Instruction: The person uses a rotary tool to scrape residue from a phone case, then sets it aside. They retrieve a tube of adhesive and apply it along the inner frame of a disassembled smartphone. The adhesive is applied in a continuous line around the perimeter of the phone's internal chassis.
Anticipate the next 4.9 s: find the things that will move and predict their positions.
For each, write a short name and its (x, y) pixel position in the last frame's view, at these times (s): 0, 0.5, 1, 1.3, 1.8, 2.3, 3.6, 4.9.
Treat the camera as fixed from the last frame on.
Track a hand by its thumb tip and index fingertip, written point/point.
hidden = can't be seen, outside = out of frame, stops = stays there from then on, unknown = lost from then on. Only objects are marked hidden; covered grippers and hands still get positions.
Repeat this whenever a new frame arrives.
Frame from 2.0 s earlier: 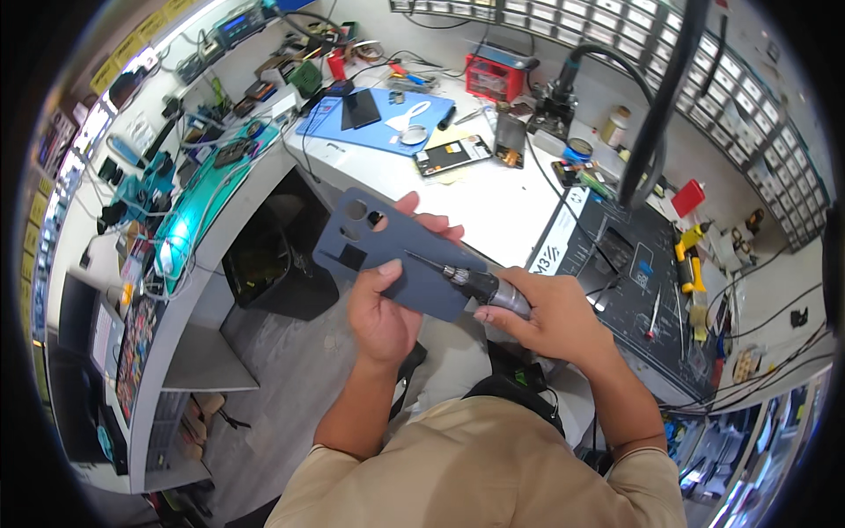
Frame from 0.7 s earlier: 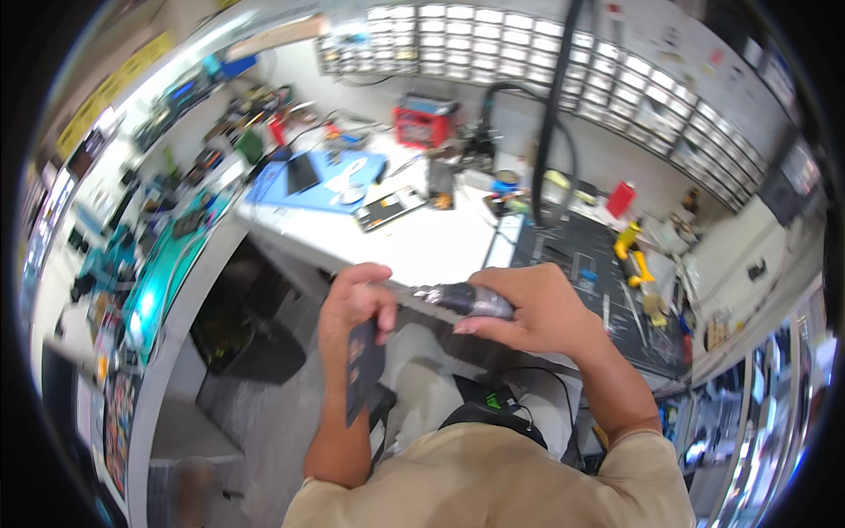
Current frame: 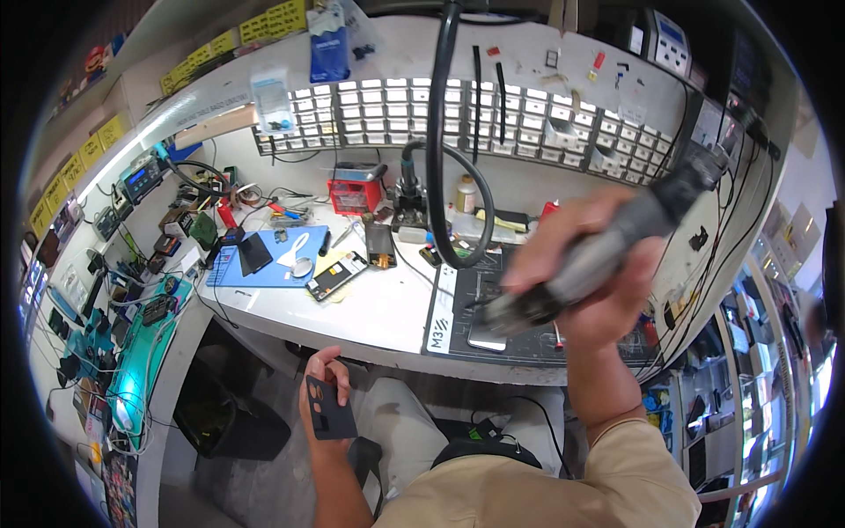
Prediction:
grey rotary tool: (601, 257) outside outside outside outside outside hidden hidden
phone back cover with sticker: (330, 409) (299, 425) (301, 418) (302, 419) (301, 418) (296, 419) (481, 405) (463, 410)
left hand: (310, 361)/(336, 350) (285, 377)/(312, 365) (293, 375)/(316, 366) (294, 376)/(317, 367) (293, 377)/(316, 367) (286, 378)/(311, 366) (394, 302)/(401, 341) (433, 366)/(442, 356)
right hand: (646, 261)/(580, 222) outside outside outside outside outside (491, 401)/(489, 425) (467, 415)/(461, 416)

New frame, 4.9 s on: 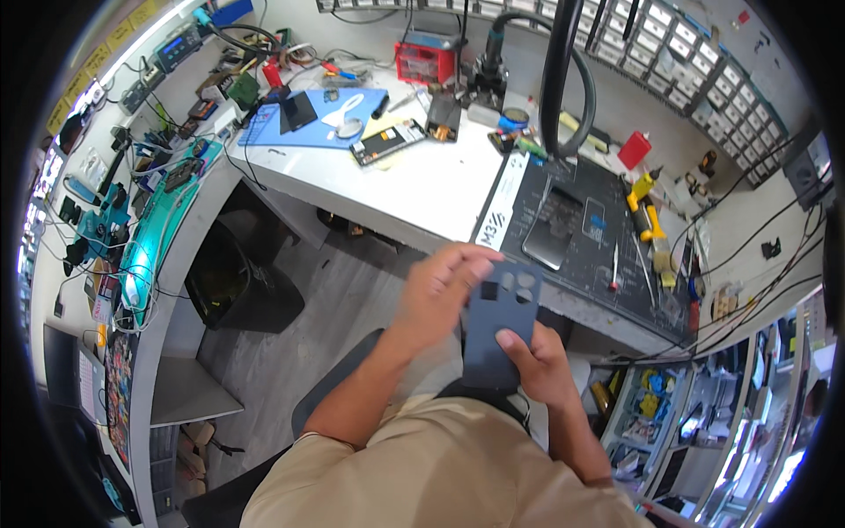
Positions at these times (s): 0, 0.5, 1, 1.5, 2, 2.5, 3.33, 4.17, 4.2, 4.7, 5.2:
phone back cover with sticker: (500, 327) (399, 321) (420, 251) (400, 251) (384, 324) (450, 190) stops
left hand: (481, 266)/(492, 256) (343, 279)/(364, 291) (241, 320)/(261, 337) (273, 334)/(309, 336) (359, 315)/(354, 308) (290, 453)/(330, 415) outside (556, 390)/(551, 387) (556, 388)/(550, 385) (544, 377)/(537, 375) (575, 387)/(571, 386)
right hand: (501, 333)/(493, 331) (409, 328)/(401, 322) (450, 260)/(420, 247) (430, 280)/(393, 282) (408, 306)/(403, 288) (464, 184)/(471, 160) (482, 330)/(480, 323) (621, 447)/(625, 443) (623, 445)/(627, 441) (618, 447)/(622, 437) (637, 439)/(622, 437)

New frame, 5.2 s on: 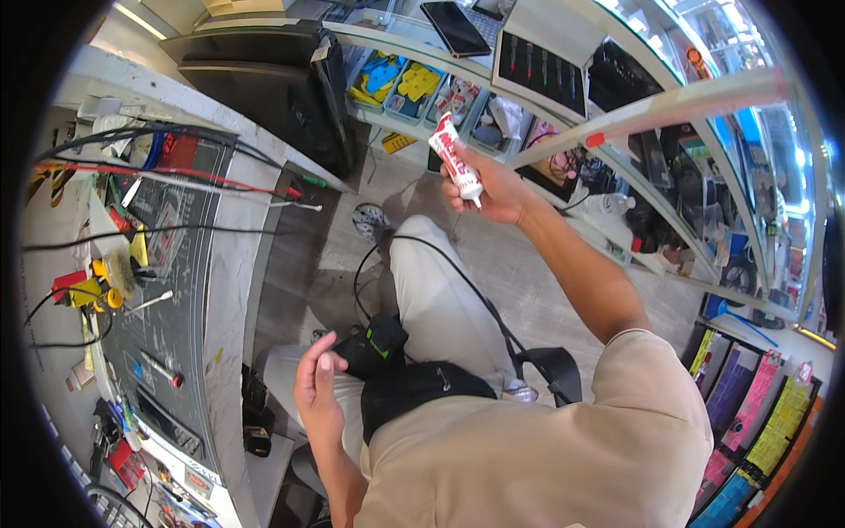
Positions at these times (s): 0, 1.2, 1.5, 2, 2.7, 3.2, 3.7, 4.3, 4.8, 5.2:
white and red adhesive tube: (456, 161) (472, 120) (467, 94) (508, 119) (478, 140) (303, 352) (283, 497) (266, 506) (255, 505) (268, 513)
left hand: (326, 356)/(332, 337) (319, 383)/(321, 370) (326, 375)/(329, 365) (322, 372)/(326, 365) (324, 348)/(331, 337) (291, 392)/(255, 344) (248, 524)/(221, 470) (206, 509)/(196, 460) outside/(201, 501) outside
right hand: (458, 146)/(447, 175) (463, 133)/(479, 124) (459, 103)/(471, 100) (511, 123)/(520, 113) (495, 139)/(492, 144) (338, 329)/(325, 313) (292, 481)/(295, 476) (293, 514)/(292, 505) (288, 487)/(230, 453) (288, 499)/(251, 487)

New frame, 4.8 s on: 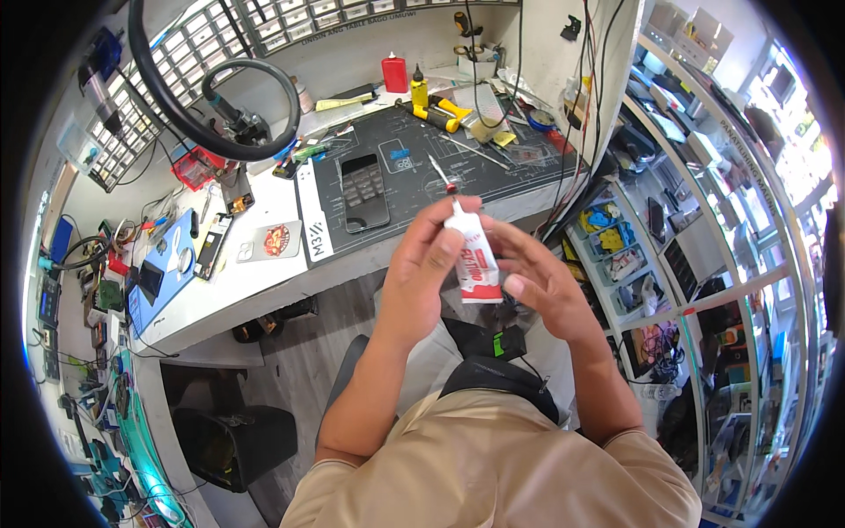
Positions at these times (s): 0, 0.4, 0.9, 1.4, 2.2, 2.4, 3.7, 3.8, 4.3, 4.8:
white and red adhesive tube: (473, 256) (502, 259) (511, 260) (517, 274) (523, 290) (522, 288) (536, 288) (537, 286) (533, 283) (524, 254)
left hand: (450, 228)/(470, 199) (477, 258)/(472, 239) (461, 249)/(467, 233) (468, 261)/(475, 244) (472, 244)/(483, 225) (469, 241)/(481, 227) (472, 218)/(477, 208) (473, 217)/(477, 207) (468, 239)/(455, 259) (504, 264)/(511, 243)
right hand: (498, 280)/(494, 228) (489, 284)/(483, 249) (515, 281)/(511, 226) (512, 304)/(497, 264) (523, 296)/(495, 293) (520, 298)/(497, 292) (542, 288)/(496, 287) (542, 286)/(498, 285) (535, 283)/(502, 276) (522, 274)/(515, 258)

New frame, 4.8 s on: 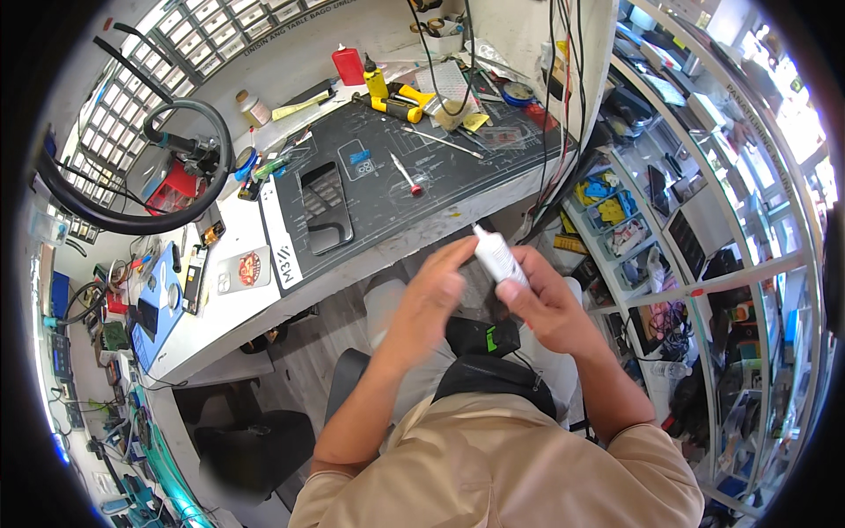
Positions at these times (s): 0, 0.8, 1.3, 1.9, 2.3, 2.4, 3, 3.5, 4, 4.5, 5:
white and red adhesive tube: (500, 263) (519, 296) (508, 297) (512, 305) (507, 301) (498, 292) (562, 229) (501, 216) (456, 211) (457, 221) (453, 220)
black smartphone screen: (325, 207) (325, 207) (325, 207) (325, 207) (325, 207) (325, 207) (325, 207) (325, 207) (328, 201) (321, 199) (381, 201)
left hand: (474, 282)/(484, 252) (524, 314)/(523, 278) (517, 314)/(510, 280) (519, 322)/(519, 287) (517, 318)/(512, 283) (507, 308)/(499, 272) (451, 291)/(428, 248) (246, 267)/(246, 256) (358, 208)/(310, 211) (311, 200)/(307, 208) (368, 213)/(362, 202)
right hand: (497, 289)/(492, 265) (481, 319)/(485, 293) (473, 300)/(487, 275) (475, 315)/(481, 295) (471, 314)/(476, 286) (470, 318)/(473, 272) (573, 199)/(545, 207) (491, 212)/(476, 195) (436, 200)/(427, 204) (433, 209)/(418, 219) (408, 236)/(418, 226)

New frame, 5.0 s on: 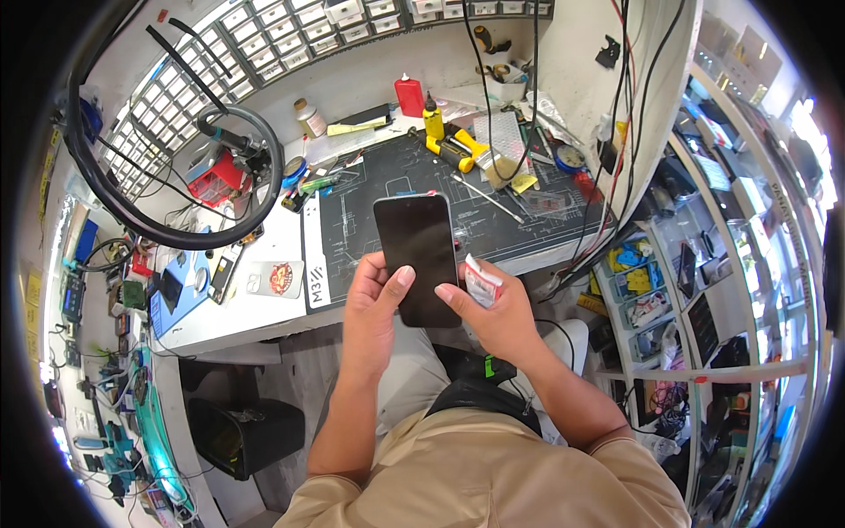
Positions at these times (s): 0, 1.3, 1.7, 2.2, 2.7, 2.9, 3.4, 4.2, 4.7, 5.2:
white and red adhesive tube: (482, 284) (421, 285) (408, 268) (475, 277) (520, 285) (520, 283) (497, 276) (367, 249) (364, 252) (364, 243)
black smartphone screen: (419, 260) (363, 282) (363, 242) (385, 221) (407, 233) (406, 231) (351, 224) (296, 250) stops
smartphone chassis: hidden (384, 275) (384, 239) (391, 243) (399, 248) stops
left hand: (404, 264)/(401, 249) (325, 255)/(376, 238) (357, 208)/(371, 201) (404, 234)/(381, 193) (419, 254)/(400, 207) (418, 253)/(399, 204) (378, 242)/(354, 187) (310, 263)/(286, 216) (325, 259)/(295, 211) (320, 259)/(292, 211)
right hand: (437, 292)/(449, 282) (385, 316)/(409, 291) (372, 276)/(395, 275) (461, 252)/(456, 259) (511, 265)/(503, 272) (513, 261)/(502, 267) (479, 254)/(469, 268) (364, 263)/(372, 257) stops

